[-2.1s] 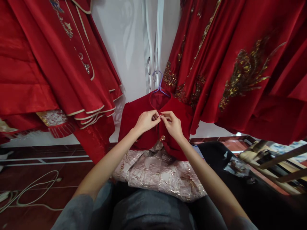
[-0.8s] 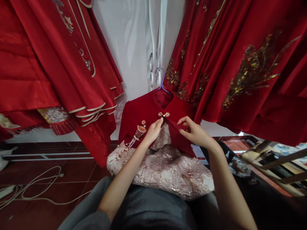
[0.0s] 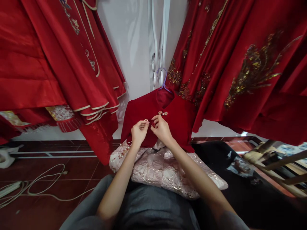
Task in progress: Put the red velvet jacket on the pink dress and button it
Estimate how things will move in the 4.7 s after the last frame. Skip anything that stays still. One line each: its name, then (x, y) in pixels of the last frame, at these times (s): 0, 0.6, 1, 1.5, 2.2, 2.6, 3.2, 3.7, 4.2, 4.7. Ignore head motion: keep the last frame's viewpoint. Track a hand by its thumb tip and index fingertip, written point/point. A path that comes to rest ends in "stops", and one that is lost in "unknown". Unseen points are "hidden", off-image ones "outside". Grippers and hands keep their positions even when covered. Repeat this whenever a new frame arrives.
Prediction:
left hand: (149, 123)/(148, 123) (148, 123)/(148, 121) (149, 123)/(148, 121) (140, 136)/(142, 132) (150, 145)/(150, 140) (151, 143)/(150, 139) (149, 142)/(150, 140) (147, 140)/(145, 136) (150, 142)/(149, 142) (148, 125)/(150, 121)
right hand: (152, 127)/(152, 121) (150, 122)/(151, 120) (150, 121)/(149, 121) (163, 130)/(161, 131) (158, 147)/(158, 143) (152, 140)/(154, 138) (152, 139)/(152, 138) (160, 134)/(160, 132) (153, 142)/(154, 140) (161, 143)/(162, 141)

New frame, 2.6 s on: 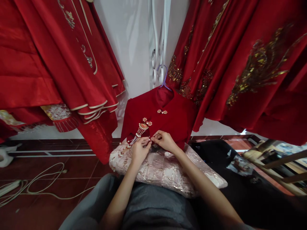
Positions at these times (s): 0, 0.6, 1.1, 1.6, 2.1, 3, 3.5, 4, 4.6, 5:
red velvet jacket: (159, 119) (159, 120) (159, 121) (159, 120) (160, 121) (161, 120) (162, 120) (161, 121) (163, 118) (162, 102)
left hand: (151, 142)/(150, 139) (149, 142)/(149, 140) (146, 140)/(145, 135) (150, 142)/(149, 141) (148, 125)/(150, 121) (151, 121)/(151, 121) (163, 112)/(162, 109) (165, 113)/(166, 112) (136, 102)/(140, 88) (130, 99)/(131, 100)
right hand: (152, 139)/(154, 138) (152, 139)/(152, 138) (160, 134)/(161, 132) (153, 142)/(154, 139) (161, 143)/(162, 141) (164, 145)/(164, 142) (168, 145)/(166, 142) (167, 145)/(165, 142) (165, 100)/(174, 100) (180, 94)/(187, 99)

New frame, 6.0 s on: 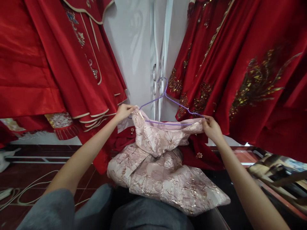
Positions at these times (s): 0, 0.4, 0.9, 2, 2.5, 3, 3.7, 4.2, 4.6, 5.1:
pink brocade dress: (160, 163) (160, 165) (162, 171) (161, 169) (159, 163) stops
left hand: (136, 107)/(136, 109) (129, 125)/(128, 130) (163, 132)/(161, 132) (164, 136)/(164, 137) (124, 116)/(126, 117) (135, 119)/(133, 120) (130, 111)/(130, 112) (130, 114)/(129, 115) (140, 106)/(141, 104) (135, 131)/(135, 129)
right hand: (201, 118)/(201, 116) (203, 127)/(205, 123) (182, 138)/(184, 135) (194, 108)/(191, 108) (187, 109)/(187, 109) (187, 109)/(187, 108) (188, 108)/(188, 108) (188, 109)/(188, 108) (187, 110)/(187, 110) (186, 110)/(185, 110)

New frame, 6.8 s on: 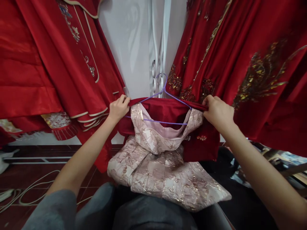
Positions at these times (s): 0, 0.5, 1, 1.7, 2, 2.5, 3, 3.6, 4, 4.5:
red velvet jacket: (166, 114) (165, 115) (161, 131) (161, 133) (161, 133) (162, 132) (161, 132) (162, 132) (162, 126) (163, 126)
left hand: (129, 104)/(131, 100) (133, 113)/(132, 108) (158, 126)/(159, 121) (159, 127)/(160, 124) (163, 125)/(161, 124) (161, 125)/(162, 123) (163, 125)/(162, 124) (163, 125)/(164, 125) (160, 124)/(167, 123) (159, 128)/(160, 126)
right hand: (202, 109)/(204, 104) (188, 118)/(192, 116) (163, 125)/(167, 119) (165, 122)/(163, 121) (165, 122)/(164, 119) (165, 122)/(164, 118) (165, 122)/(165, 118) (164, 124)/(164, 118) (168, 141)/(166, 122) (171, 140)/(173, 134)

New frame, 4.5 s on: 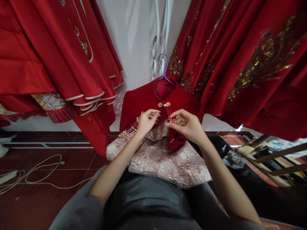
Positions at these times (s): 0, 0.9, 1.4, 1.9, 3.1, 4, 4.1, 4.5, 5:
left hand: (157, 113)/(158, 112) (144, 116)/(141, 113) (143, 115)/(140, 113) (146, 115)/(142, 114) (146, 118)/(145, 115) stops
right hand: (169, 123)/(171, 118) (149, 121)/(149, 118) (148, 120)/(149, 117) (147, 117)/(146, 115) stops

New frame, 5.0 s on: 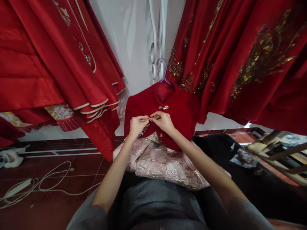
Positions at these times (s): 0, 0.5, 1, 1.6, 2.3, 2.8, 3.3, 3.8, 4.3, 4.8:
left hand: (150, 120)/(149, 118) (142, 124)/(141, 119) (142, 135)/(139, 125) (138, 129)/(134, 116) (148, 139)/(148, 133) (149, 137)/(148, 132) (149, 135)/(149, 133) (138, 131)/(137, 127) (150, 135)/(150, 134) (151, 133)/(149, 133)
right hand: (151, 119)/(150, 117) (158, 124)/(156, 121) (160, 139)/(160, 134) (166, 137)/(167, 131) (152, 136)/(152, 133) (151, 133)/(150, 132) (151, 133)/(150, 132) (163, 127)/(161, 126) (154, 135)/(153, 132) (153, 134)/(153, 133)

